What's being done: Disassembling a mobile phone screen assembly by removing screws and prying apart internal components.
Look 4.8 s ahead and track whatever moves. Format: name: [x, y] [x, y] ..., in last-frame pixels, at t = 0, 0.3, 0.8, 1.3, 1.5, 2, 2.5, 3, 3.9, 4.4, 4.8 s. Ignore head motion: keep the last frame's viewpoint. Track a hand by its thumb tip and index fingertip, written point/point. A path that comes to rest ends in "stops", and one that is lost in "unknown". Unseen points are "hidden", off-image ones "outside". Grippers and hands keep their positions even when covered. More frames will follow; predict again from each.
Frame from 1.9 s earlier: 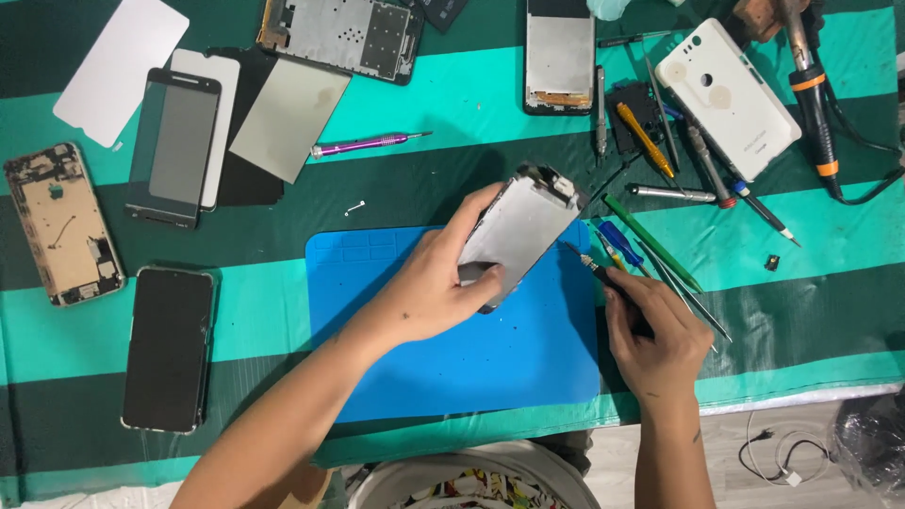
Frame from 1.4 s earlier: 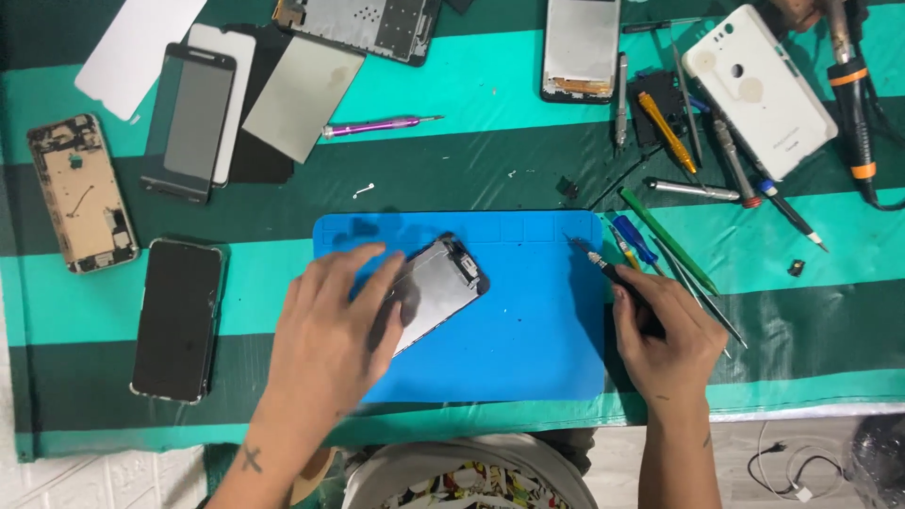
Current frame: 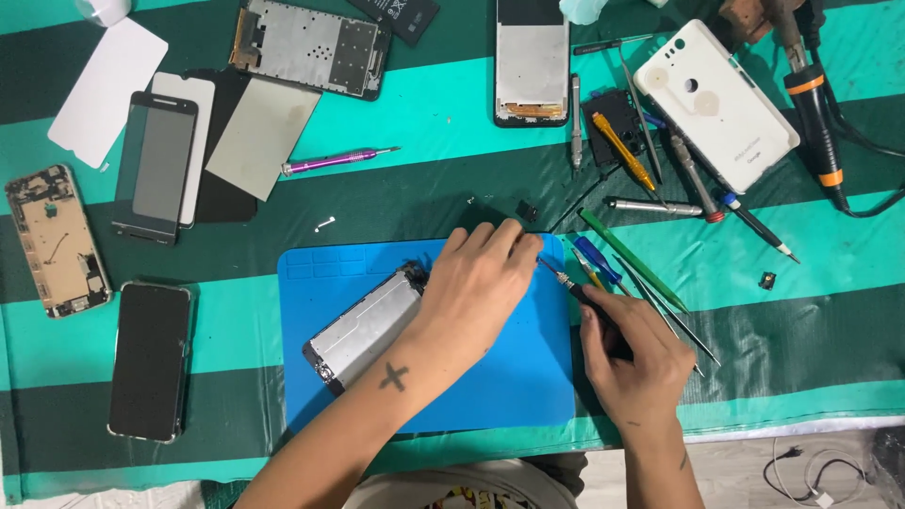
phone screen assembly with silver backplate and black frame: [368, 327] [368, 327] [368, 327] [389, 322] [392, 334] [367, 236] [367, 239] [367, 241] [365, 227] stops
black precision screwdriver with silver chuck: [594, 308] [603, 306] [605, 306] [600, 317] [592, 319] [472, 264] [463, 300] [460, 303] [472, 292] [484, 272] [480, 273]
left hand: [498, 262]/[524, 245] [504, 248]/[522, 243] [508, 247]/[519, 249] [401, 352]/[360, 288] [400, 364]/[380, 320] [385, 252]/[390, 194] [379, 258]/[387, 211] [373, 264]/[394, 201] [390, 249]/[388, 184] [400, 239]/[384, 168] [398, 236]/[380, 162]
right hand: [584, 308]/[586, 290] [596, 306]/[593, 290] [597, 305]/[597, 290] [595, 318]/[593, 309] [588, 320]/[585, 313] [468, 275]/[481, 265] [465, 318]/[469, 294] [462, 321]/[466, 300] [470, 319]/[465, 275] [470, 294]/[479, 265] [471, 286]/[461, 265]

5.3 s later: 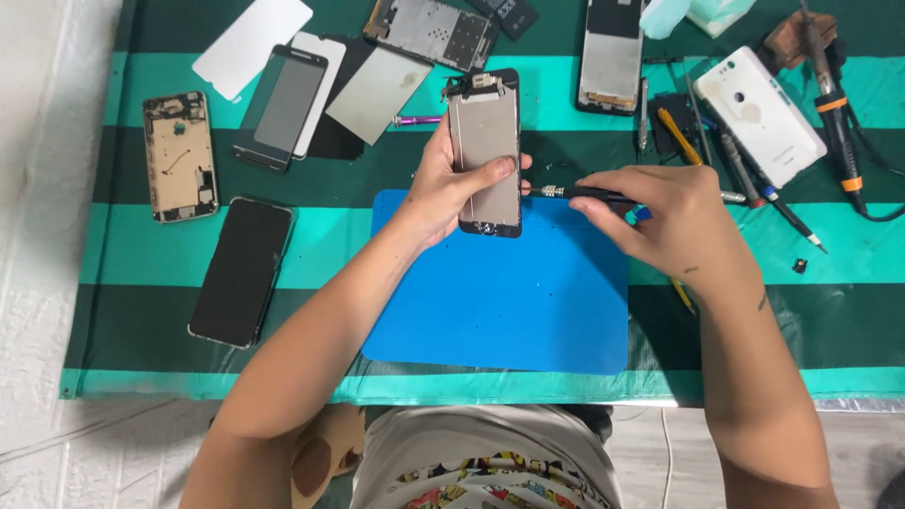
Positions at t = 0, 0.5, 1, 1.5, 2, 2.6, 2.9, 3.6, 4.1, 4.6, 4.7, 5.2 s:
phone screen assembly with silver backplate and black frame: [485, 153] [491, 156] [491, 154] [490, 151] [486, 147] [489, 147] [488, 147] [454, 231] stops
black precision screwdriver with silver chuck: [594, 194] [596, 193] [593, 191] [591, 187] [588, 188] [594, 183] [591, 184] [639, 166] [627, 162] stops
left hand: [511, 164]/[494, 111] [511, 168]/[502, 118] [512, 166]/[507, 121] [516, 163]/[503, 112] [512, 158]/[494, 110] [515, 160]/[496, 109] [513, 159]/[494, 107] [470, 232]/[426, 172] [673, 212]/[647, 47] outside/[662, 444] outside [489, 254]/[427, 210]
right hand: [575, 211]/[581, 188] [582, 211]/[582, 182] [583, 210]/[581, 185] [574, 200]/[581, 183] [586, 195]/[570, 183] [569, 220]/[580, 161] [577, 198]/[583, 172] [622, 174]/[626, 161] [612, 170]/[621, 154] [610, 172]/[618, 153] [610, 172]/[618, 153] [605, 177]/[610, 156]

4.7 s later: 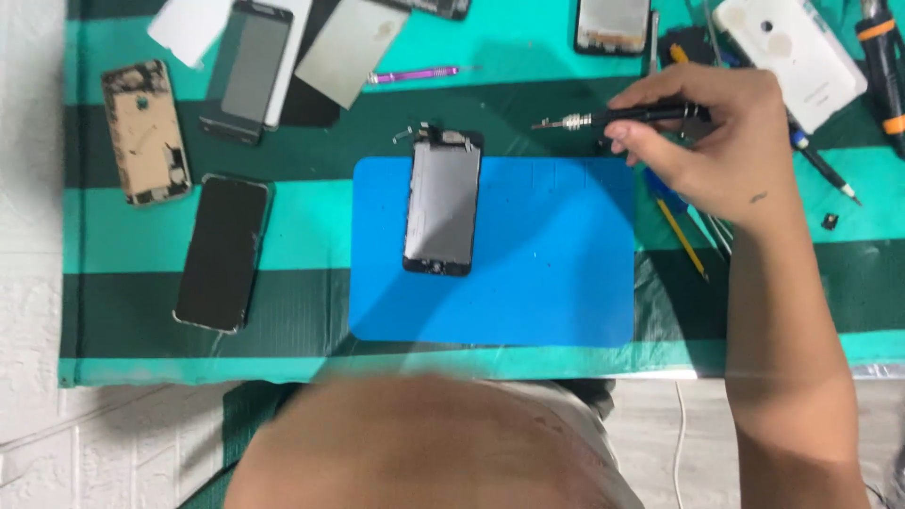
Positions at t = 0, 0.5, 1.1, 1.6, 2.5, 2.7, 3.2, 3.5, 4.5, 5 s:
phone screen assembly with silver backplate and black frame: [443, 202] [449, 206] [477, 115] [452, 113] [469, 130] [469, 127] [463, 117] [452, 109] stops
black precision screwdriver with silver chuck: [626, 116] [622, 122] [637, 116] [578, 170] [569, 179] [571, 178] [575, 169] [573, 157] [578, 152] [582, 146]
left hand: outside [481, 226]/[411, 181] [496, 139]/[475, 64] [459, 122]/[460, 60] [477, 145]/[475, 64] [477, 144]/[469, 61] [480, 139]/[462, 58] [475, 132]/[451, 47] [478, 128]/[450, 49] [480, 131]/[456, 53]
right hand: [608, 129]/[618, 105] [602, 135]/[608, 109] [624, 129]/[625, 119] [564, 186]/[570, 161] [558, 196]/[562, 174] [559, 198]/[562, 170] [567, 187]/[566, 165] [563, 180]/[562, 145] [564, 172]/[568, 121] [568, 161]/[576, 127]

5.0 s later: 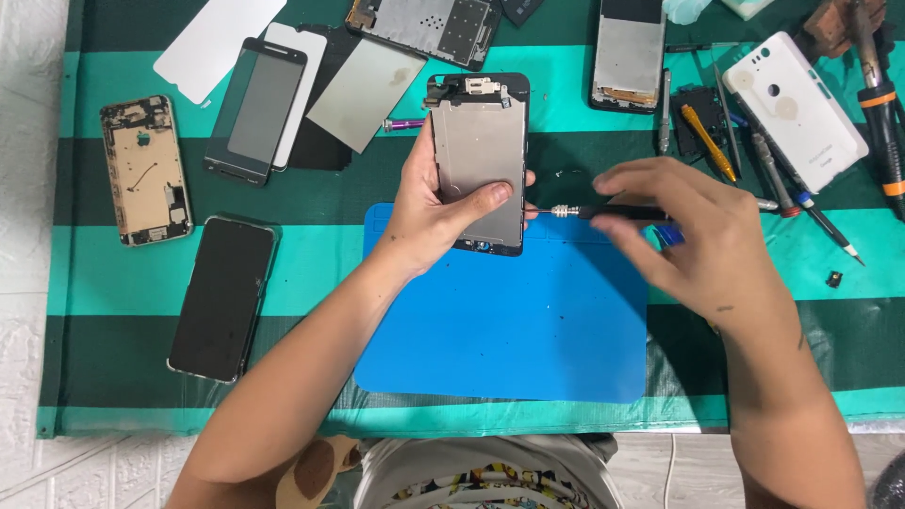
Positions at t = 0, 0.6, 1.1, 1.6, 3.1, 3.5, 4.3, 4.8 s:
phone screen assembly with silver backplate and black frame: [479, 163] [480, 165] [480, 165] [480, 164] [615, 202] stops
black precision screwdriver with silver chuck: [609, 212] [608, 218] [606, 218] [609, 219] [688, 223] [695, 218] stops
left hand: [507, 192]/[481, 110] [504, 194]/[485, 116] [504, 192]/[485, 116] [508, 191]/[481, 107] [620, 226]/[610, 137] [616, 222]/[602, 134] [618, 220]/[605, 133] [616, 219]/[599, 128]
right hand: [595, 226]/[604, 193] [590, 235]/[608, 209] [591, 231]/[607, 213] [594, 239]/[604, 213] [676, 236]/[682, 215] [683, 232]/[695, 216] stops

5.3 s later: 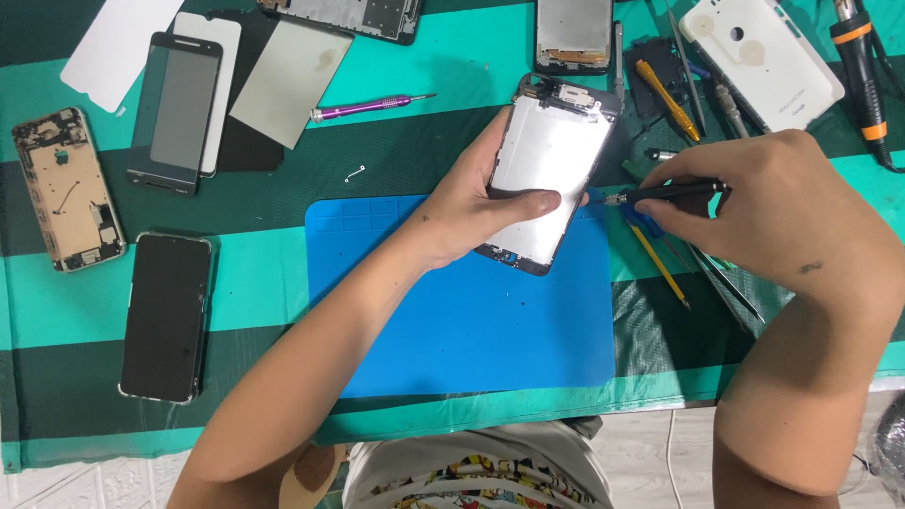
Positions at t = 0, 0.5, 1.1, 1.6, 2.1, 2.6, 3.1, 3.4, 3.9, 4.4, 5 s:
phone screen assembly with silver backplate and black frame: [544, 174] [534, 173] [515, 179] [468, 251] [452, 239] [452, 239] [469, 243] [467, 232] [473, 257] [476, 264] [472, 265]
black precision screwdriver with silver chuck: [660, 191] [658, 189] [668, 203] [664, 268] [658, 277] [674, 272] [713, 273] [689, 127] [622, 227] [616, 246] [597, 257]
left hand: [553, 199]/[536, 98] [541, 200]/[526, 100] [532, 190]/[526, 114] [477, 243]/[454, 192] [555, 217]/[575, 214] [580, 210]/[580, 201] [502, 273]/[444, 192] [498, 262]/[461, 205] [493, 236]/[497, 205] [499, 252]/[509, 198] [495, 253]/[508, 201]
right hand: [646, 212]/[649, 194] [649, 206]/[653, 184] [654, 222]/[647, 201] [666, 273]/[659, 246] [659, 279]/[651, 257] [671, 270]/[657, 248] [693, 278]/[684, 256] [672, 127]/outside [648, 247]/[726, 192] [626, 255]/[698, 247] [610, 262]/[677, 261]

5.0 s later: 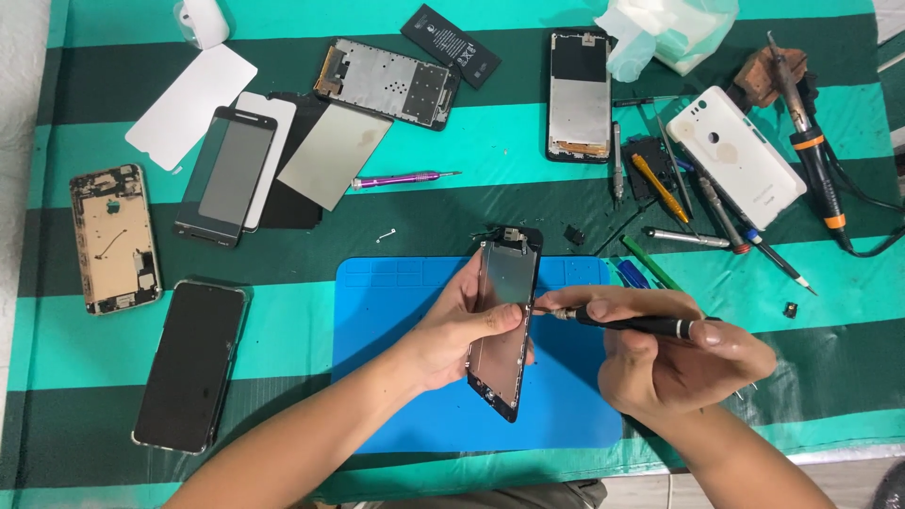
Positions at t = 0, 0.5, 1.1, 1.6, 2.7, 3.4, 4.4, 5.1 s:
phone screen assembly with silver backplate and black frame: [505, 322] [495, 313] [495, 332] [491, 329] [522, 345] [529, 322] [522, 315] [513, 318]
black precision screwdriver with silver chuck: [622, 321] [610, 331] [656, 300] [624, 316] [692, 279] [709, 245] [681, 230] [651, 229]
left hand: [519, 312]/[527, 265] [510, 304]/[519, 252] [504, 332]/[522, 272] [500, 324]/[519, 268] [534, 371]/[553, 308] [530, 333]/[556, 247] [484, 286]/[551, 242] [479, 274]/[551, 240]
right hand: [631, 326]/[691, 327] [609, 343]/[669, 343] [667, 314]/[750, 269] [633, 329]/[701, 281] [723, 270]/[776, 228] [740, 239]/[794, 193] [710, 230]/[757, 192] [671, 226]/[709, 173]

